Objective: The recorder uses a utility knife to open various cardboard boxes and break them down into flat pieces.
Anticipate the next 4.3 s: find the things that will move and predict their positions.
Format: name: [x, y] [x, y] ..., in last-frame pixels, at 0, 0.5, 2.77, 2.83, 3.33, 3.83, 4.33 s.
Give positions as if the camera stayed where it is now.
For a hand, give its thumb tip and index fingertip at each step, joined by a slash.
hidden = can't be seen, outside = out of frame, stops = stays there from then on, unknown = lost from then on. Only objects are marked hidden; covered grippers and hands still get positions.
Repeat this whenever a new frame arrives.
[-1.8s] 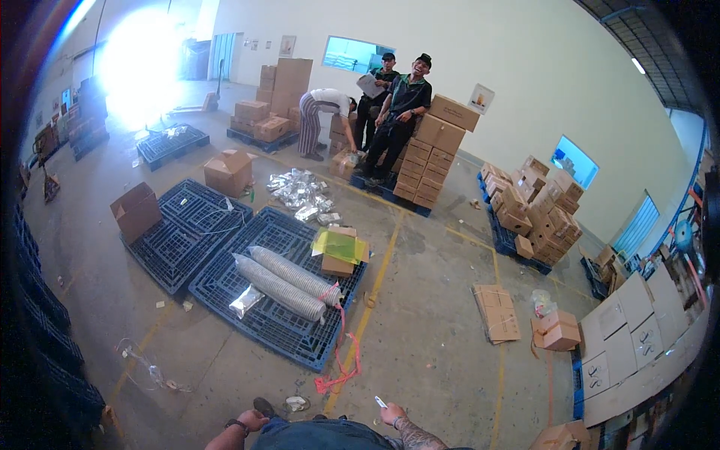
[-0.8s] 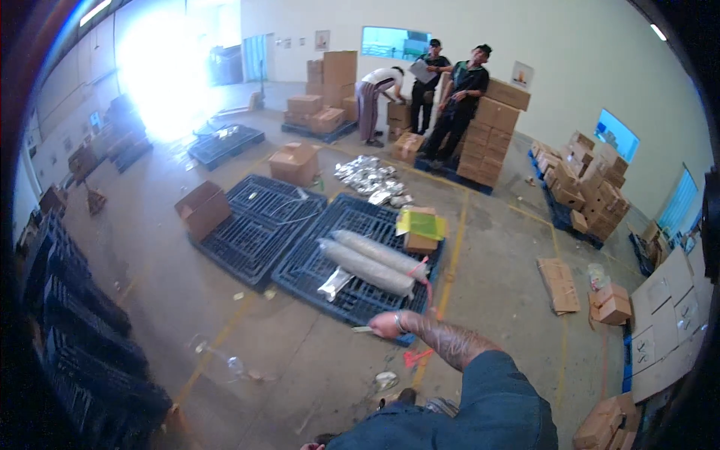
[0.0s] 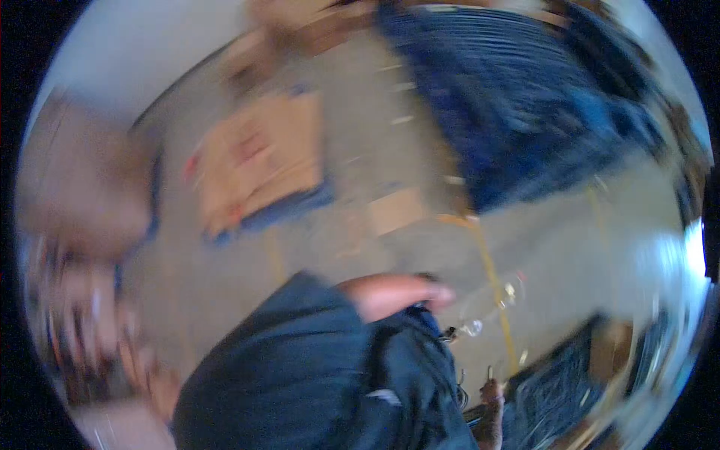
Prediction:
utility knife: [491, 375] [465, 189] [202, 56] [203, 59] [202, 61] [207, 67] [188, 92]
plain brown cardboard box: [250, 62] [250, 62] [250, 62] [250, 62] [191, 87] [183, 92] [179, 109]
left hand: [430, 312]/[428, 304] [397, 172]/[393, 171] [239, 88]/[244, 92] [213, 92]/[217, 97] [189, 80]/[191, 90] [181, 94]/[173, 102] [192, 107]/[185, 116]
right hand: [483, 376]/[482, 373] [468, 196]/[468, 194] [204, 54]/[206, 54] [205, 55]/[208, 54] [204, 60]/[208, 60] [205, 65]/[208, 69] [186, 87]/[187, 89]

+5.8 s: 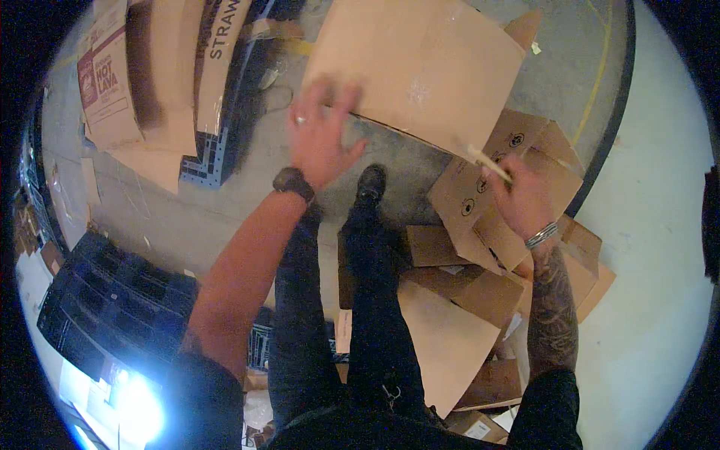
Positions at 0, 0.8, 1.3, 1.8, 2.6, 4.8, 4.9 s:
utility knife: [489, 163] [448, 87] hidden hidden [132, 288] [197, 435] [203, 437]
plain brown cardboard box: [416, 70] [411, 36] hidden hidden hidden [97, 391] [104, 376]
left hand: [360, 139]/[354, 83] [365, 125]/[362, 122] unknown
right hand: [486, 175]/[500, 170] [438, 102]/[456, 94] unknown

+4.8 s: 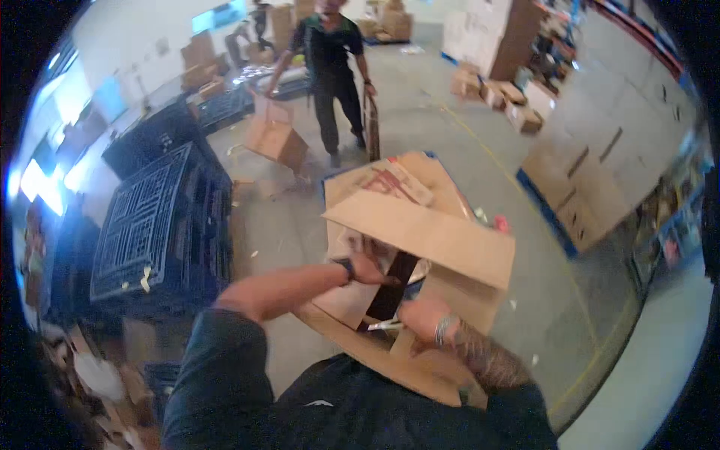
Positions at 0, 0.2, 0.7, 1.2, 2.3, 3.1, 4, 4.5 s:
utility knife: [385, 325] [395, 327] [503, 229] [467, 223] [423, 136] [394, 235] [318, 279] [347, 276]
plain brown cardboard box: [416, 281] [416, 285] [392, 304] [359, 261] [434, 117] [366, 196] stops
left hand: [384, 284]/[372, 255] [396, 269]/[384, 233] [340, 310]/[369, 298] [308, 302]/[318, 289] [356, 198]/[345, 187] [370, 364]/[368, 368] unknown
right hand: [416, 353]/[414, 324] [419, 352]/[418, 326] [488, 238]/[508, 223] [462, 244]/[472, 219] [424, 149]/[427, 146] [397, 251]/[401, 248] [321, 289]/[324, 280] [350, 282]/[352, 273]

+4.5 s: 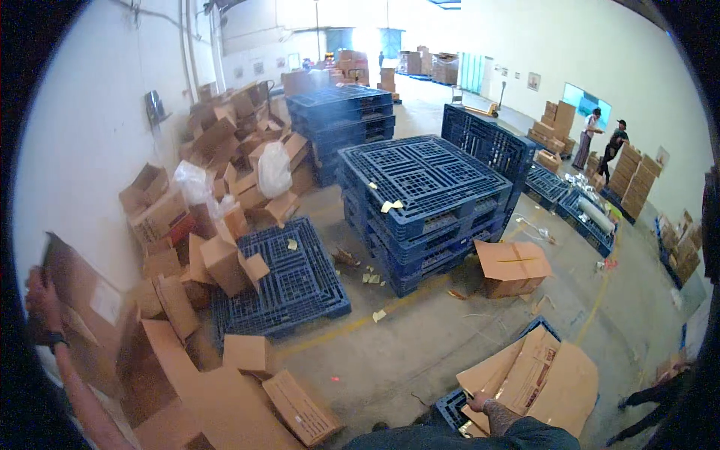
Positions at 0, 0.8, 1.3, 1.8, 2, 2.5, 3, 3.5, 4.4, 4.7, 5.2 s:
utility knife: [469, 395] [507, 371] [507, 391] [483, 376] [501, 328] [481, 141] [450, 127] [447, 127] [465, 132] [462, 121] [462, 114]
cardboard box with white label: [88, 309] [275, 135] [418, 139] [456, 153] [444, 156] [445, 160] [441, 165] [449, 169] [451, 161] [448, 154] [450, 153]
left hand: [44, 278]/[36, 268] [278, 40]/[268, 28] [422, 72]/[414, 62] [459, 124]/[466, 114] [437, 131]/[445, 117] [427, 128]/[432, 118] [433, 140]/[435, 129] [435, 138]/[430, 130] [441, 127]/[438, 122] [449, 111]/[445, 110] [453, 109]/[449, 109]
right hand: [464, 401]/[472, 399] [501, 376]/[503, 383] [502, 401]/[501, 405] [475, 377]/[477, 382] [494, 331]/[499, 336] [487, 146]/[483, 139] [461, 128]/[458, 127] [461, 127]/[460, 125] [464, 139]/[468, 137] [462, 128]/[467, 121] [463, 120]/[468, 116]

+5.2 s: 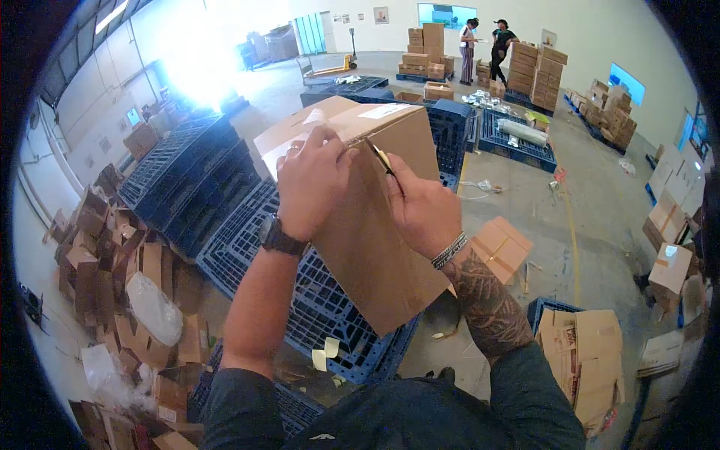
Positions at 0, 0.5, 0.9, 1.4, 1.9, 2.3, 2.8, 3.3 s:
utility knife: [380, 157] [373, 160] [380, 213] [412, 302] [422, 286] [398, 289] [442, 288] hidden
cardboard box with white label: [360, 208] [353, 210] [354, 202] [344, 200] [337, 201] [329, 197] [335, 203] [335, 196]
left hand: [350, 151]/[337, 153] [345, 150]/[331, 151] [319, 128]/[305, 131] [275, 119]/[268, 120] [271, 113]/[244, 111] [258, 124]/[240, 100] [262, 107]/[243, 124] [258, 151]/[240, 157]
right hand: [392, 179]/[395, 157] [384, 190]/[388, 162] [394, 240]/[392, 213] [421, 317]/[419, 303] [420, 292]/[416, 293] [401, 292]/[396, 294] [446, 297]/[441, 292] [397, 266]/[420, 247]

